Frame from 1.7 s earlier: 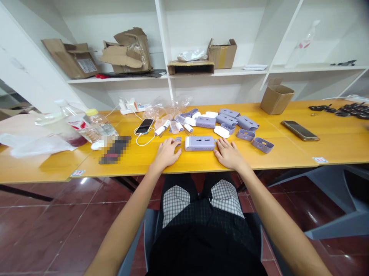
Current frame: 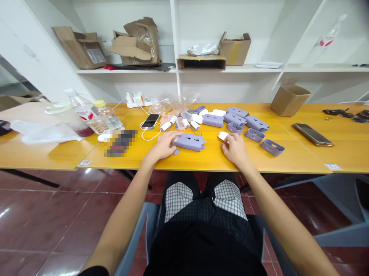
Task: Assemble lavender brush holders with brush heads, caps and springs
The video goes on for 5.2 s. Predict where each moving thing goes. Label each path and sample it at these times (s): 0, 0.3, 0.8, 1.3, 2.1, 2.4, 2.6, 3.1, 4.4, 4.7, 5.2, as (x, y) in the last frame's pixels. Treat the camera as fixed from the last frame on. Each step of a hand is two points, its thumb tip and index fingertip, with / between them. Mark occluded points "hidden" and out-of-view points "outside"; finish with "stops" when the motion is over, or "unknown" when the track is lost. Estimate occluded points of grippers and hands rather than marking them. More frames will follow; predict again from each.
lavender brush holder body: (189, 142) (202, 145) (201, 142) (208, 147) (210, 149) stops
white oval cap: (224, 136) (226, 140) (230, 133) (221, 135) (218, 138) (216, 141) (214, 144) (216, 142) (216, 145) stops
left hand: (174, 147)/(182, 136) (191, 151)/(194, 140) (184, 143)/(186, 131) (197, 150)/(197, 135) (197, 152)/(201, 135) (199, 156)/(203, 136) (202, 158)/(204, 138) (190, 155)/(193, 134) (202, 157)/(205, 141) stops
right hand: (224, 144)/(223, 141) (224, 145)/(225, 139) (233, 134)/(231, 132) (223, 138)/(222, 134) (221, 143)/(219, 137) (219, 145)/(217, 139) (217, 149)/(215, 141) (219, 147)/(218, 139) (216, 152)/(217, 142) stops

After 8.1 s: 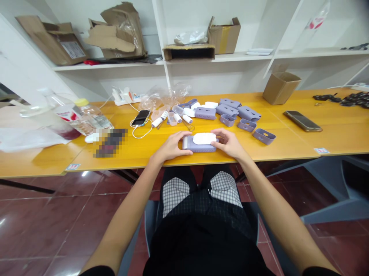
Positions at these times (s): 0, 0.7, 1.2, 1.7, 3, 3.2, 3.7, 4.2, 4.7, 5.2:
right hand: (210, 144)/(211, 134) (209, 144)/(210, 134) (209, 143)/(209, 135) (210, 143)/(210, 139) (210, 141)/(213, 140) (209, 144)/(209, 142) stops

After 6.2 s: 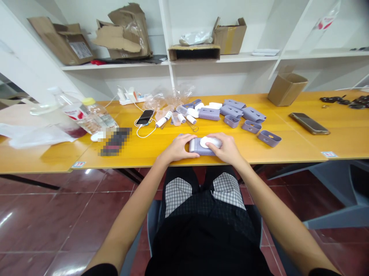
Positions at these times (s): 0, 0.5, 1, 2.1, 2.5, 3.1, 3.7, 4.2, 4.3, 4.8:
lavender brush holder body: (205, 148) (205, 148) (207, 147) (202, 141) (202, 142) (206, 140) stops
white oval cap: (210, 143) (209, 144) (210, 142) (206, 136) (206, 137) (209, 134) stops
left hand: (199, 157)/(199, 138) (200, 158)/(200, 139) (200, 156)/(199, 138) (196, 148)/(193, 132) (197, 149)/(192, 136) (186, 145)/(192, 133) (189, 144)/(190, 135) stops
right hand: (206, 143)/(205, 139) (204, 145)/(203, 139) (220, 145)/(217, 136) (216, 141)/(215, 137) (215, 142)/(217, 139) (215, 145)/(216, 132) (224, 143)/(225, 134) stops

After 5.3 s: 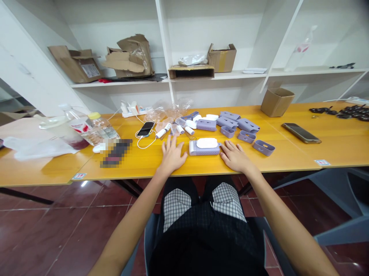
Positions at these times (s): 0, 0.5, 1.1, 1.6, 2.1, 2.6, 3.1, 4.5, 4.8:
lavender brush holder body: (205, 149) (205, 149) (209, 146) (212, 144) (211, 136) stops
white oval cap: (207, 143) (207, 143) (211, 141) (214, 139) (214, 132) stops
small lavender slider piece: hidden hidden hidden (186, 150) (191, 159) (192, 159) (197, 160) (203, 161) (203, 160)
metal coil spring: hidden hidden hidden (190, 142) (199, 151) (202, 154) (220, 148) (222, 153) (222, 155)
left hand: (186, 153)/(184, 145) (182, 150)/(184, 143) (188, 146)/(193, 142) (184, 154)/(188, 155) (183, 162)/(187, 168) (185, 158)/(187, 156) (196, 163)/(197, 157) (207, 165)/(207, 159) (206, 164)/(207, 159)
right hand: (221, 152)/(220, 145) (220, 153)/(220, 143) (223, 149)/(221, 141) (214, 159)/(213, 158) (205, 158)/(205, 146) (207, 154)/(209, 154) (218, 146)/(222, 143) (204, 165)/(212, 157) (204, 164)/(212, 157)

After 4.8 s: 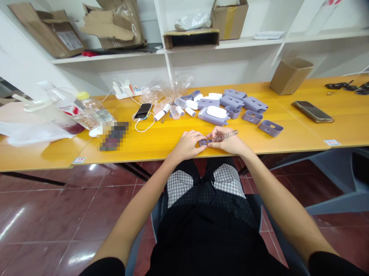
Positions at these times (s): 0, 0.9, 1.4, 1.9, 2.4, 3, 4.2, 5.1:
metal coil spring: (225, 136) (226, 137) (223, 139) (217, 135) (214, 137) (211, 135) (221, 132) (218, 135)
right hand: (206, 146)/(214, 139) (207, 143)/(215, 138) (205, 144)/(212, 139) (208, 145)/(208, 140) (211, 145)/(206, 142) (210, 145)/(205, 140) (206, 143)/(209, 138) (208, 144)/(211, 141)

